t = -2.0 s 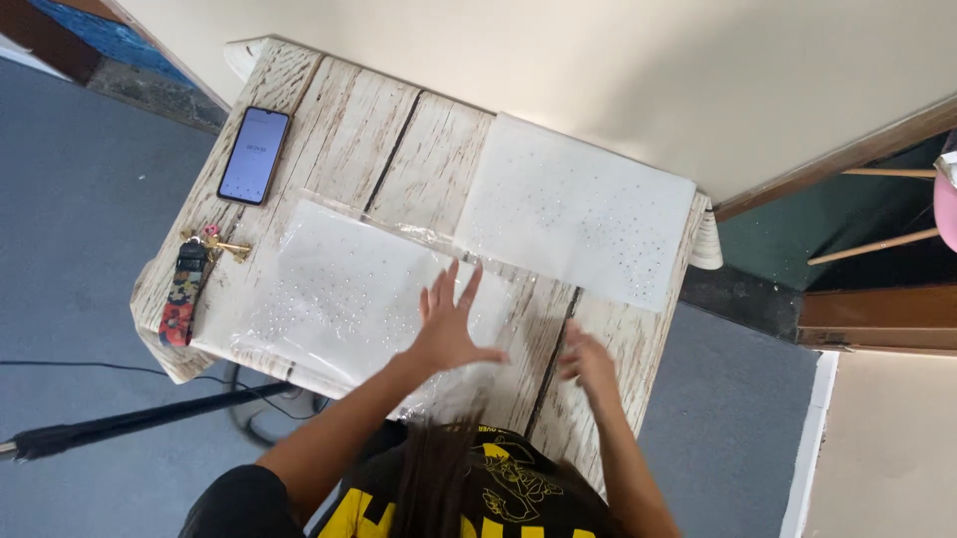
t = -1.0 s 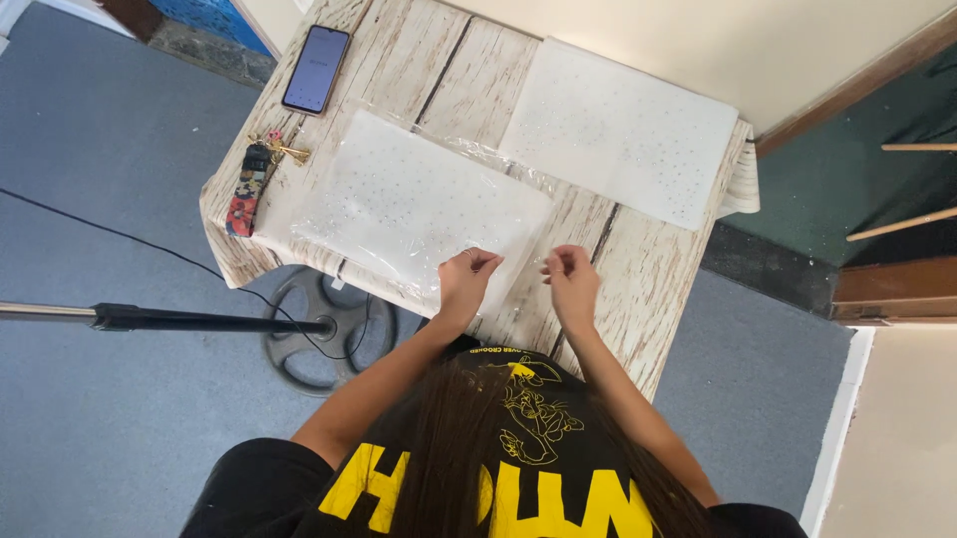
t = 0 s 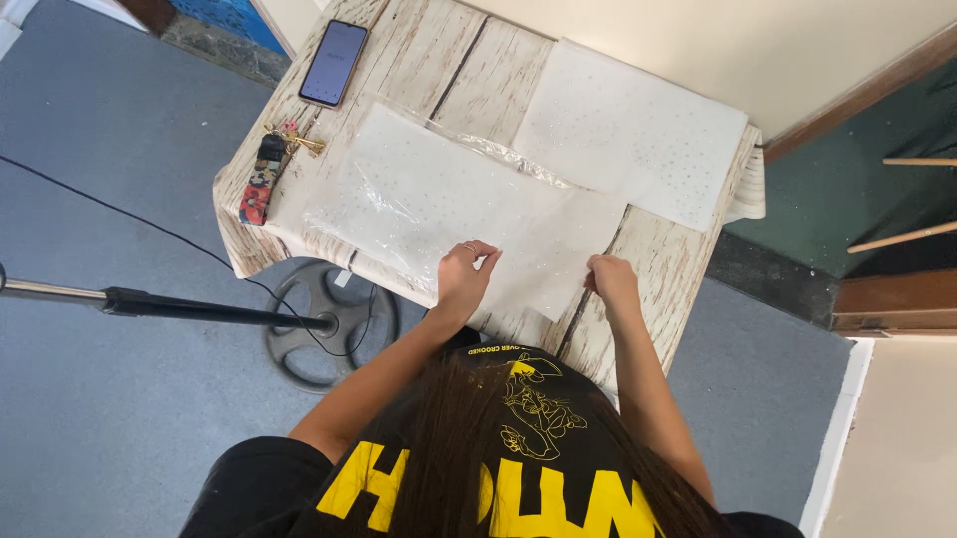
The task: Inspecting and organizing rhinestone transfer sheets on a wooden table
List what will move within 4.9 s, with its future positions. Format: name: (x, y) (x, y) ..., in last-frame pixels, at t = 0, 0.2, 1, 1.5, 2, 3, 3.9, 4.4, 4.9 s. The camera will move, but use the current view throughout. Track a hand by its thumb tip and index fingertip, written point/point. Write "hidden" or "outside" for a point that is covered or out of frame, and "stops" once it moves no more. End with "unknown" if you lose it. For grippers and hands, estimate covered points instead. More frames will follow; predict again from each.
white rhinestone transfer sheet: (505, 236) (506, 240) (800, 262) (768, 183) (636, 138) (631, 126) stops
white rhinestone transfer sheet: hidden hidden (433, 213) (433, 213) (433, 213) (433, 213) (442, 199) (481, 220) (665, 247)
left hand: (497, 253)/(494, 254) (498, 255)/(498, 251) (531, 218)/(539, 227) (558, 210)/(576, 228) (527, 132)/(521, 129) (548, 258)/(554, 194) (476, 249)/(479, 227) (485, 252)/(494, 227) (528, 253)/(518, 226)
right hand: (585, 264)/(583, 268) (569, 271)/(581, 272) (899, 284)/(899, 260) (907, 147)/(910, 131) (753, 181)/(763, 183) (582, 249)/(581, 246) (515, 256)/(522, 256) (541, 265)/(550, 272) (741, 246)/(740, 256)

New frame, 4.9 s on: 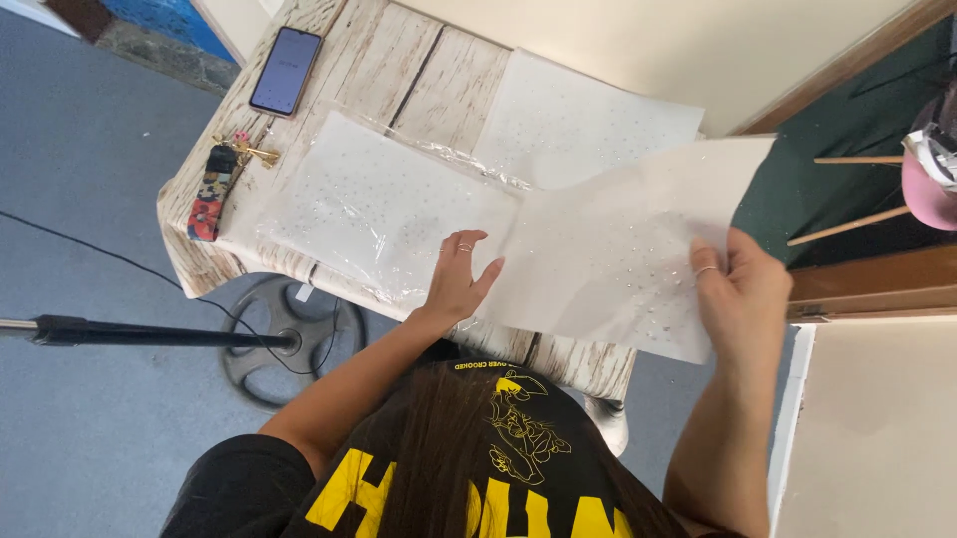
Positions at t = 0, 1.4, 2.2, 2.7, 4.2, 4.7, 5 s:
white rhinestone transfer sheet: (628, 251) (601, 150) (596, 112) (581, 133) stops
white rhinestone transfer sheet: (396, 214) (396, 214) (396, 214) (396, 214) (441, 238) (587, 269) (684, 153)
left hand: (497, 260)/(486, 234) (517, 168)/(500, 166) (498, 134)/(487, 105) (484, 301)/(487, 253) (455, 268)/(452, 269) (478, 266)/(458, 242) (516, 211)/(531, 225)
right hand: (697, 247)/(697, 257) (701, 182)/(705, 176) (657, 209)/(684, 193) (502, 281)/(497, 274) (520, 270)/(526, 280) (664, 258)/(665, 261) (760, 102)/(771, 99)

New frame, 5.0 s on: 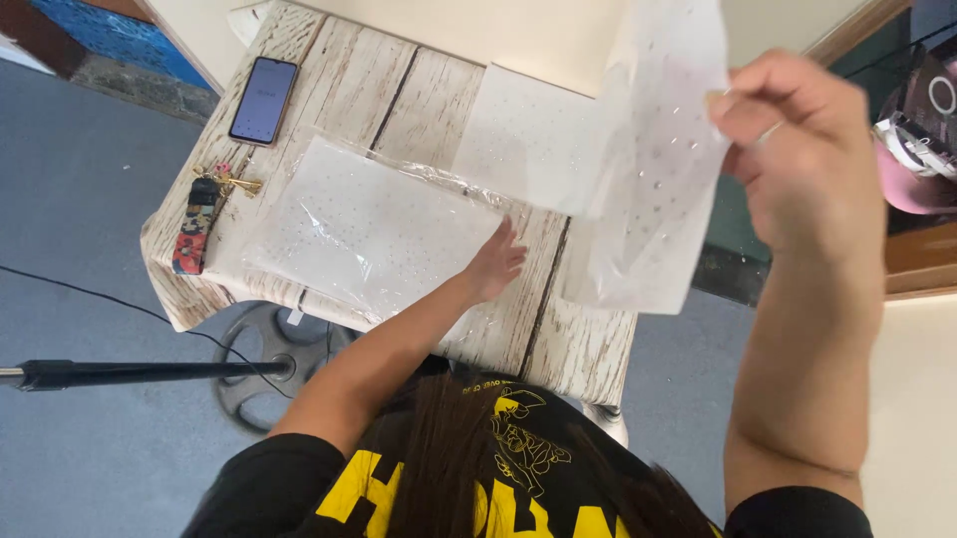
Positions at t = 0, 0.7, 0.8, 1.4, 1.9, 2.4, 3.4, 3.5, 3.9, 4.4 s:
white rhinestone transfer sheet: (655, 157) (577, 128) (571, 136) (573, 149) (562, 143) stops
white rhinestone transfer sheet: (381, 232) (381, 232) (381, 232) (381, 232) (381, 232) (381, 232) (412, 249) (412, 246) (480, 260) (708, 264)
left hand: (502, 220)/(518, 232) (472, 121)/(457, 93) (471, 122)/(455, 97) (480, 143)/(474, 114) (484, 300)/(468, 270) (457, 274)/(457, 265) (452, 276)/(451, 254) (449, 276)/(450, 256) (450, 288)/(460, 258) (517, 286)/(516, 279)
right hand: (722, 105)/(731, 102) (687, 155)/(687, 159) (676, 167)/(677, 171) (658, 176)/(672, 169) (534, 273)/(518, 267) (452, 281)/(472, 286) (487, 295)/(495, 309) (490, 297)/(495, 306) (563, 293)/(569, 277) (861, 242)/(870, 213)

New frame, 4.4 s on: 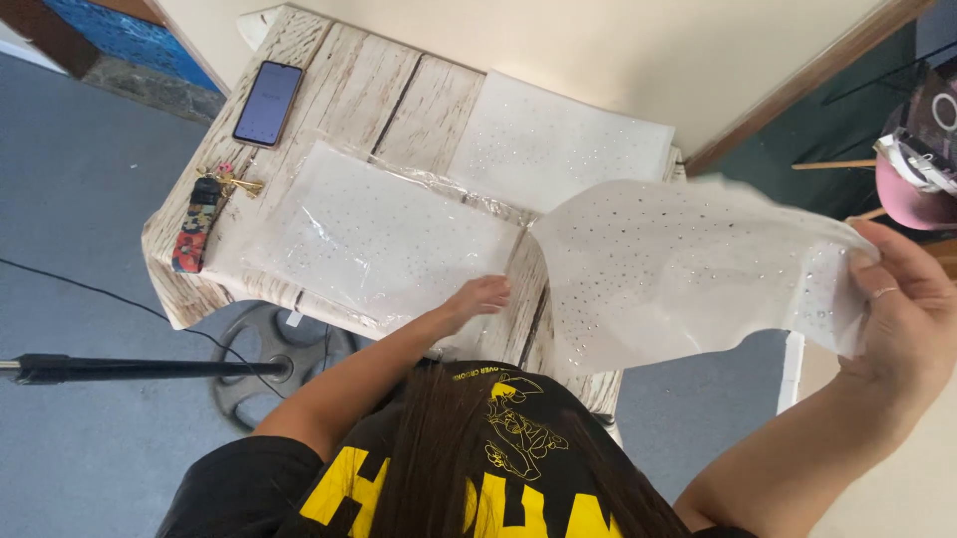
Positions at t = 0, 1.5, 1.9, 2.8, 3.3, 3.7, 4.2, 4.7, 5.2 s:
white rhinestone transfer sheet: (695, 272) (570, 150) (561, 148) (561, 148) (561, 148) (561, 148) (561, 148) (561, 148) hidden
white rhinestone transfer sheet: (396, 242) (396, 242) (396, 242) (391, 235) (437, 248) (453, 258) (645, 251) (624, 152) (570, 143)
left hand: (511, 291)/(512, 284) (479, 155)/(475, 124) (500, 302)/(514, 253) (468, 275)/(469, 272) (455, 265)/(461, 256) (451, 264)/(456, 257) (476, 273)/(482, 265) (478, 218)/(529, 236) (470, 146)/(462, 142)
right hand: (849, 254)/(859, 226) (654, 213)/(665, 206) (550, 275)/(549, 271) (471, 289)/(472, 295) (512, 283)/(514, 295) (532, 287)/(536, 280) (717, 209)/(712, 189) (709, 84)/(701, 80) (674, 168)/(675, 170)

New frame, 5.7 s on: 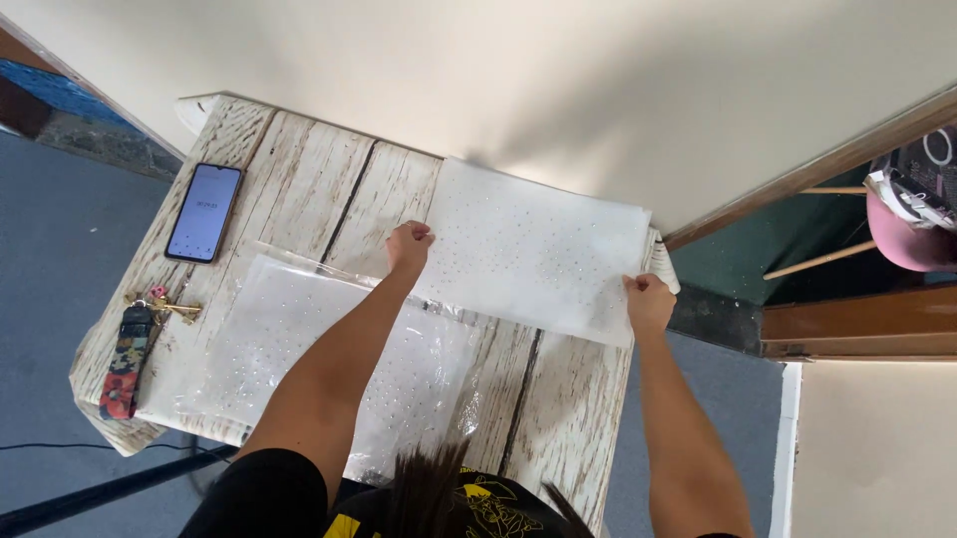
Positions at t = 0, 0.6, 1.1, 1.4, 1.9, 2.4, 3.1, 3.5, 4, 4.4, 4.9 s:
white rhinestone transfer sheet: (344, 366) (344, 366) (344, 366) (337, 361) (388, 407) (411, 444) (581, 467) (540, 300) (538, 245) (538, 241) (507, 272)
clear plastic sleeve: (341, 368) (341, 368) (335, 354) (326, 368) (330, 374) (325, 379) (327, 363) stops
left hand: (434, 240)/(429, 231) (456, 413)/(425, 352) (417, 409)/(416, 410) (404, 420)/(403, 419) (381, 411)/(381, 411) (383, 434)/(396, 426) (422, 388)/(442, 383) (419, 283)/(408, 254) (443, 226)/(440, 205) (428, 239)/(415, 204) (431, 407)/(432, 356)
right hand: (627, 279)/(635, 282) (500, 386)/(493, 379) (457, 410)/(453, 408) (429, 403)/(431, 407) (481, 399)/(477, 404) (502, 432)/(507, 427) (763, 426)/(772, 434) (682, 294)/(683, 300) (643, 265)/(650, 270) (640, 272)/(657, 275) (455, 388)/(457, 383)

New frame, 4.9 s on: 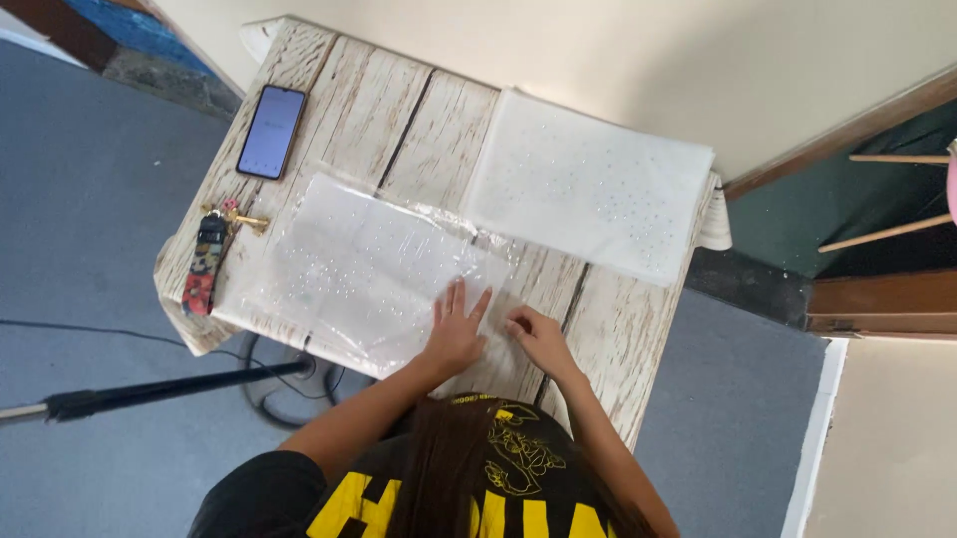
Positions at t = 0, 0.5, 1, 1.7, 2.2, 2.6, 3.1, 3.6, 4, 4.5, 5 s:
white rhinestone transfer sheet: (386, 278) (387, 281) (377, 295) (428, 325) (709, 379) (678, 279) (603, 183) (605, 185) (593, 185) stops
clear plastic sleeve: (381, 281) (377, 285) (367, 296) (373, 289) (373, 288) (373, 288) (373, 288) (373, 288) (373, 288) (380, 286) (373, 294)
left hand: (485, 337)/(489, 288) (451, 325)/(453, 320) (429, 340)/(447, 319) (437, 331)/(446, 317) (475, 283)/(480, 269) (491, 243)/(519, 246) (494, 186)/(481, 170) (507, 194)/(497, 164) (495, 326)/(485, 275) (454, 307)/(455, 296) (444, 329)/(455, 313)
right hand: (509, 321)/(511, 317) (468, 318)/(485, 321) (469, 306)/(482, 315) (507, 327)/(508, 313) (906, 423)/(906, 387) (849, 305)/(853, 286) (705, 203)/(715, 203) (690, 197)/(726, 188) (508, 310)/(514, 299) (481, 328)/(483, 322) (478, 294)/(480, 299)

